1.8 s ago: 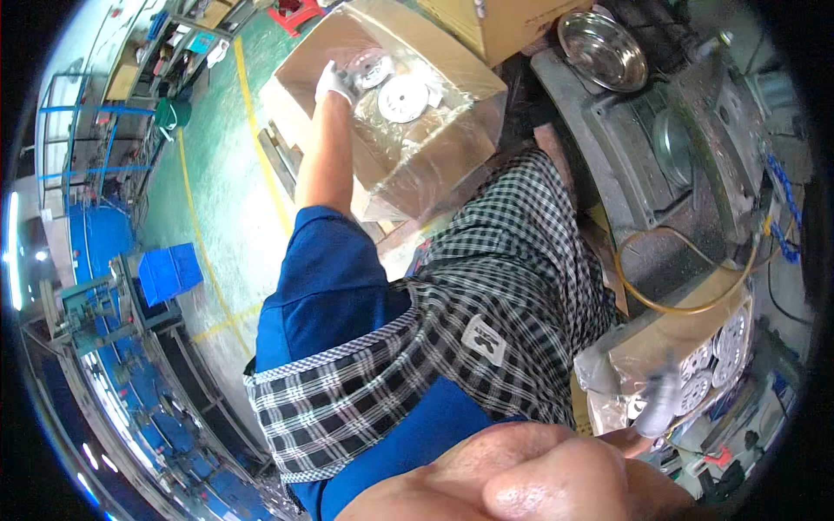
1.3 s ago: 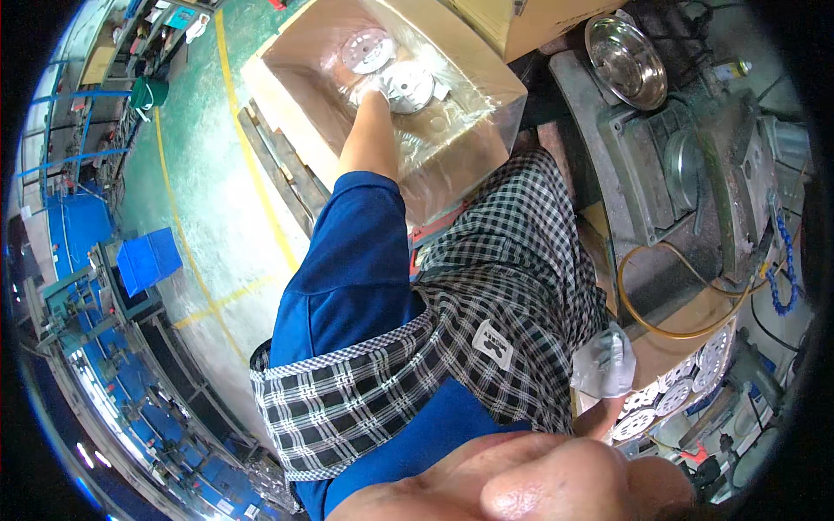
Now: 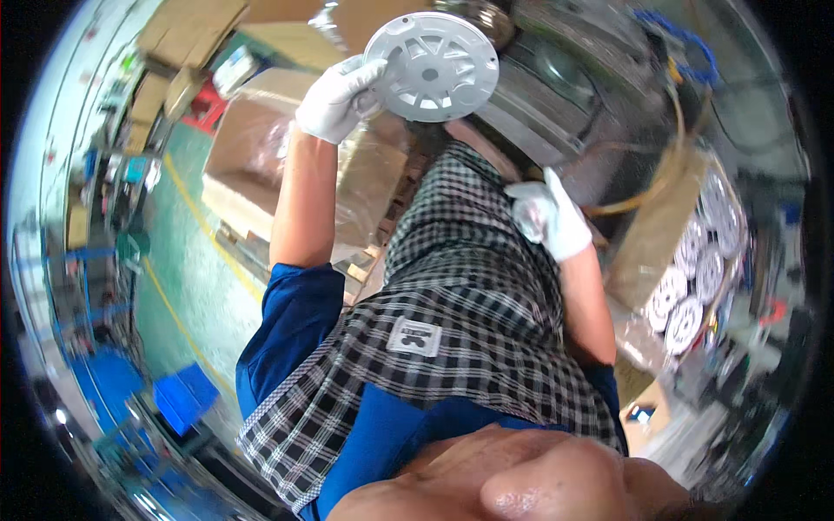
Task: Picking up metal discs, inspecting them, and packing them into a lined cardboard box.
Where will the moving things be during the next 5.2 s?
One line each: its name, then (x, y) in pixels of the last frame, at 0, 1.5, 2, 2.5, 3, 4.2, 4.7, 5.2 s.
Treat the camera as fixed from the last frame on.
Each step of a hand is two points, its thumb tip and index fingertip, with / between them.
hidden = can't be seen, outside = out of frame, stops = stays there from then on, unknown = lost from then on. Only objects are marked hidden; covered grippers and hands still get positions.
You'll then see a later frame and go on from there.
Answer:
round silver metal disc: (431, 68) outside outside outside (579, 2) (580, 2) (579, 1) outside
left hand: (376, 65)/(390, 68) outside outside outside outside outside outside outside
right hand: (549, 171)/(511, 193) (566, 274)/(557, 272) (566, 270)/(555, 272) (568, 268)/(556, 269) (569, 266)/(556, 269) stops

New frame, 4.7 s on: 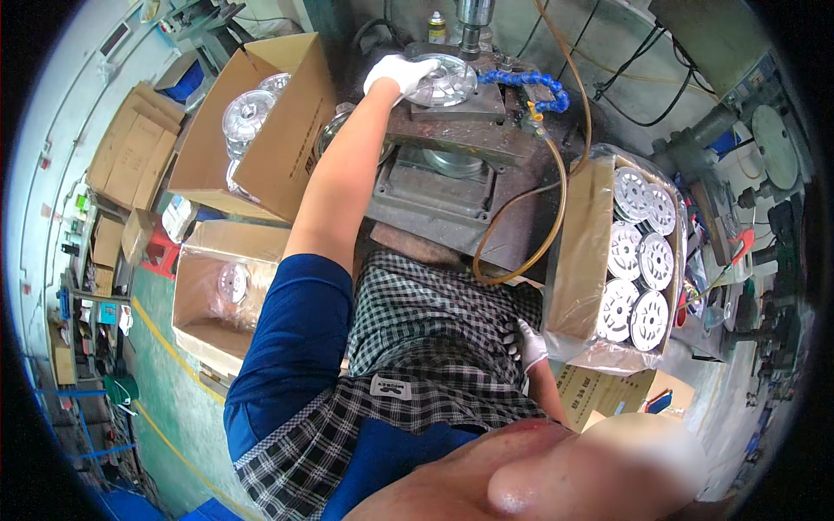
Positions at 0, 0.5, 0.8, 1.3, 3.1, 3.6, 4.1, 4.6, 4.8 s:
round silver metal disc: (440, 79) (446, 75) (411, 80) (420, 296) hidden hidden hidden (628, 249) (628, 249)
round silver metal disc: (233, 281) (233, 281) (233, 281) (233, 281) (222, 282) (231, 277) (205, 276) (311, 229) (390, 225)
left hand: (436, 66)/(403, 69) (443, 61)/(409, 66) (390, 55)/(376, 62) (400, 265)/(416, 275) (208, 298)/(212, 285) (213, 291)/(216, 286) (190, 297)/(192, 293) (261, 224)/(278, 211) (353, 205)/(370, 196)
right hand: (522, 321)/(508, 328) (524, 317)/(510, 325) (525, 320)/(513, 327) (468, 324)/(477, 279) (506, 328)/(506, 324) (521, 334)/(521, 327) (512, 329)/(512, 322) (456, 282)/(445, 275) (466, 248)/(452, 247)

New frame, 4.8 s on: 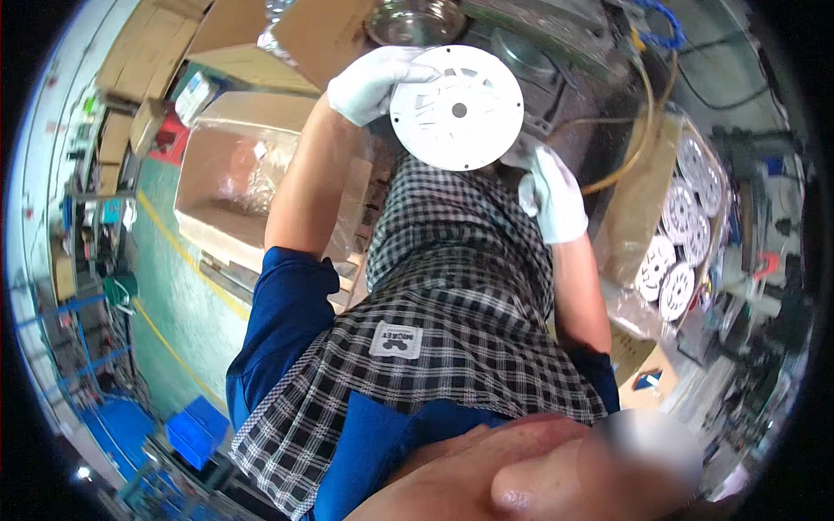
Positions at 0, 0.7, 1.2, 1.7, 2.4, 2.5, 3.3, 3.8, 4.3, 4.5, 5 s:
round silver metal disc: (457, 108) (524, 123) (514, 122) (500, 143) (499, 105) (492, 46) outside stops
left hand: (431, 72)/(449, 68) (441, 104)/(464, 137) (474, 117)/(518, 149) (478, 128)/(480, 95) (511, 99)/(498, 49) (503, 28)/outside outside outside outside outside outside
right hand: (542, 153)/(523, 149) (563, 153)/(554, 144) (550, 152)/(542, 142) (577, 152)/(546, 139) (548, 172)/(531, 158) (547, 211)/(528, 197) (541, 255)/(530, 257) (544, 253)/(533, 252) stops

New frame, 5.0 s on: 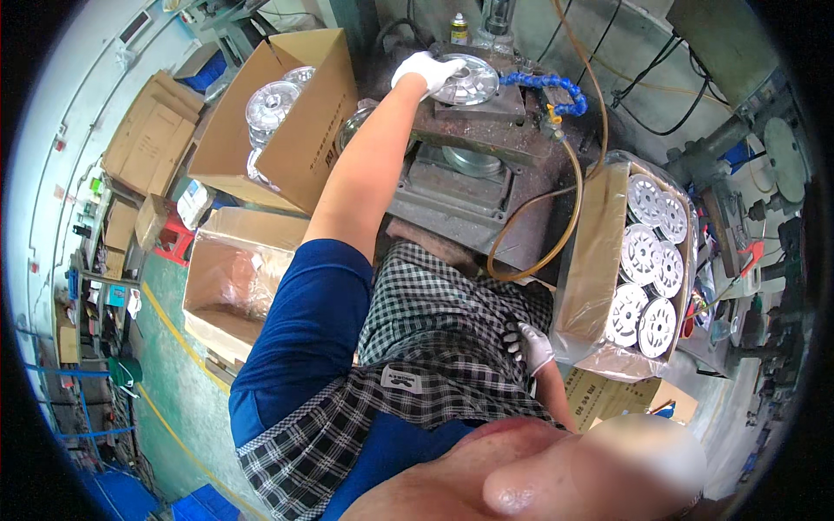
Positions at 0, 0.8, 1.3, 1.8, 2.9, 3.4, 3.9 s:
round silver metal disc: (464, 79) (465, 80) (464, 80) (464, 79) (378, 146) (441, 314) (638, 317)
left hand: (463, 67)/(429, 65) (462, 67)/(428, 65) (461, 66)/(428, 63) (462, 65)/(427, 61) (337, 120)/(336, 118) (432, 257)/(455, 274) (430, 258)/(442, 274)
right hand: (524, 325)/(512, 328) (524, 324)/(509, 328) (526, 325)/(510, 329) (526, 324)/(510, 328) (525, 330)/(516, 326) (479, 328)/(480, 313) (654, 325)/(648, 317)

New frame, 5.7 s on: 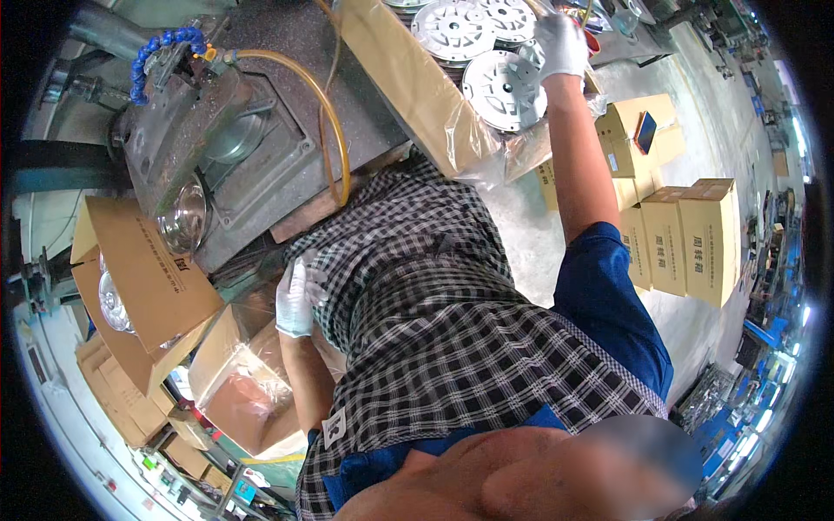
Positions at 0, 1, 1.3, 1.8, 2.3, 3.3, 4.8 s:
left hand: (296, 261)/(312, 255) (284, 280)/(291, 279) (283, 277)/(283, 274) (272, 339)/(249, 353) (277, 336)/(265, 345) (281, 341)/(268, 351) (261, 345)/(249, 361)
right hand: (540, 23)/(540, 16) (590, 70)/(583, 58) (532, 40)/(516, 25) (248, 271)/(235, 240) (198, 240)/(179, 223) (226, 231)/(224, 228) (559, 127)/(549, 108)

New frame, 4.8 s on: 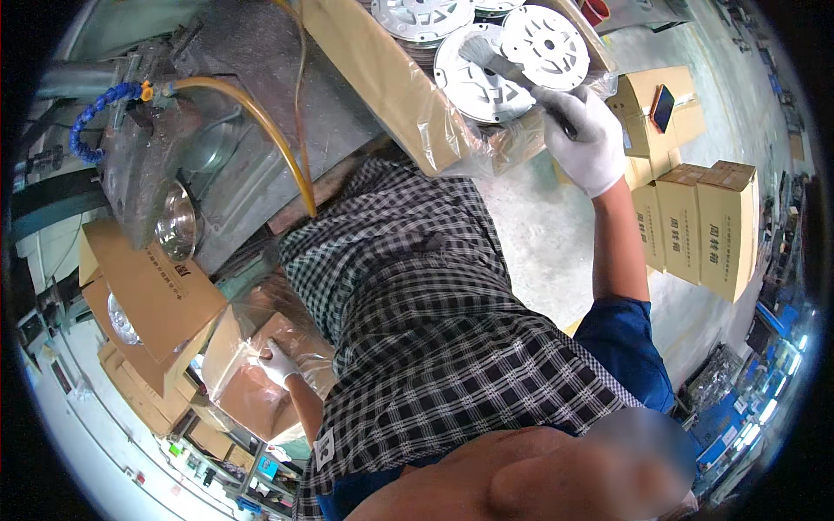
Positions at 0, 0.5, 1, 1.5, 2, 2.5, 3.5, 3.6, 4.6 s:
dark-handled brush: (517, 76) (528, 97) (524, 74) (537, 46) (512, 67) (559, 45) (206, 241) (201, 242) outside
left hand: (267, 339)/(257, 354) (267, 338)/(255, 354) (266, 336)/(252, 352) (265, 335)/(253, 350) (265, 334)/(253, 348) (263, 332)/(252, 345) (271, 321)/(267, 332) (270, 321)/(266, 332) (265, 323)/(259, 335)
right hand: (559, 116)/(546, 94) (568, 120)/(556, 103) (573, 90)/(556, 75) (576, 64)/(562, 50) (569, 76)/(554, 63) (587, 69)/(576, 53) (224, 255)/(216, 246) (215, 249)/(208, 239) outside

